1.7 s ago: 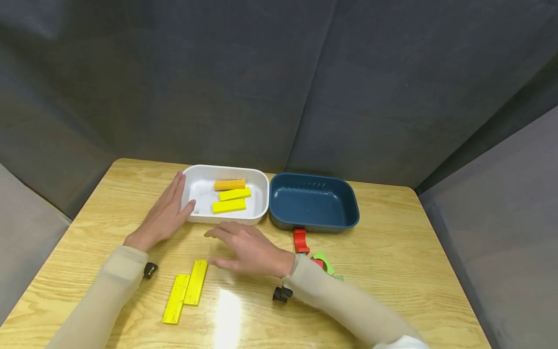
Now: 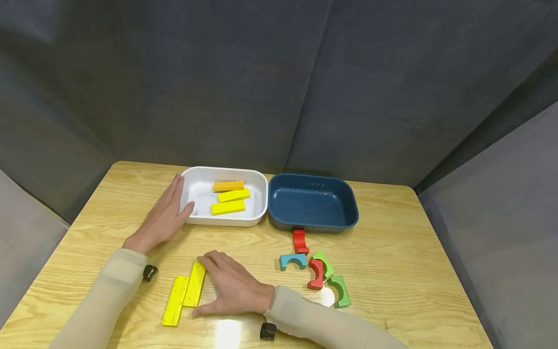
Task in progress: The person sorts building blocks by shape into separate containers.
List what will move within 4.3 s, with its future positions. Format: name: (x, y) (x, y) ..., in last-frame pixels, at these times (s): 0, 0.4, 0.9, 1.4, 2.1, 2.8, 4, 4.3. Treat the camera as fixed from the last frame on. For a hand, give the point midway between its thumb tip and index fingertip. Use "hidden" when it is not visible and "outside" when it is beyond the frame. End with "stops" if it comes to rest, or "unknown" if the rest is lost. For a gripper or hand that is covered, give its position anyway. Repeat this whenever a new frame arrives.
flat yellow rectangular block: (194, 284) (194, 284) (194, 285) (197, 284) (203, 279) (212, 266) (223, 218) (222, 209)
right hand: (205, 281) (204, 282) (205, 282) (207, 280) (212, 276) (221, 263) (232, 219) (231, 211)

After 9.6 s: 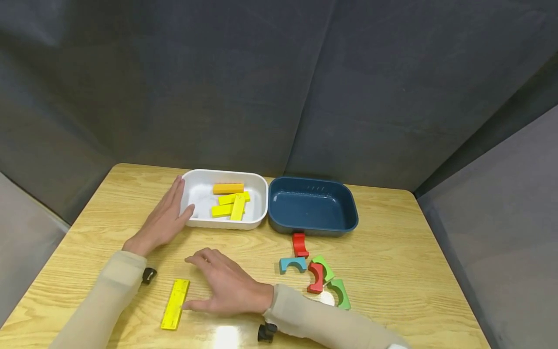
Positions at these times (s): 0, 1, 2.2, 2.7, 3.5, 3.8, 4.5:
flat yellow rectangular block: (175, 303) (175, 303) (181, 301) (186, 299) (203, 288) (209, 280) (220, 260)
right hand: (196, 278) (184, 300) (191, 296) (196, 294) (214, 283) (220, 275) (230, 257)

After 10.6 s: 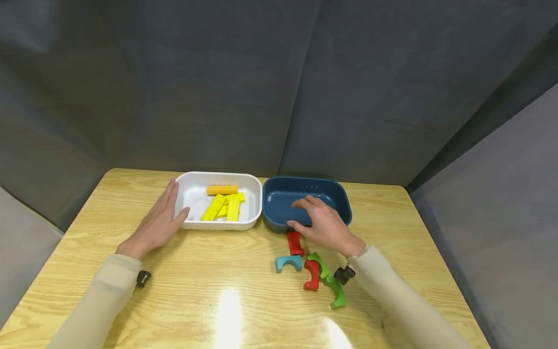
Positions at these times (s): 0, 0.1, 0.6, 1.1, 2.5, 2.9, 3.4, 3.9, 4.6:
right hand: (298, 214) (303, 214) (328, 211) (346, 202) unknown

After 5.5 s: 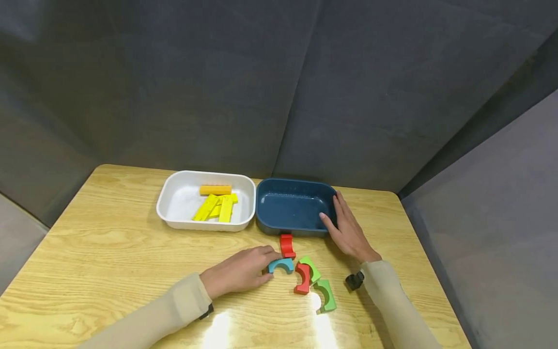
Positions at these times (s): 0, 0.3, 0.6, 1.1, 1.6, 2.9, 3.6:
light blue arch block: (281, 264) (281, 265) (279, 266) (275, 270) (271, 270) (285, 216) (292, 206)
left hand: (286, 265) (286, 266) (283, 266) (278, 271) (276, 271) (289, 220) (297, 208)

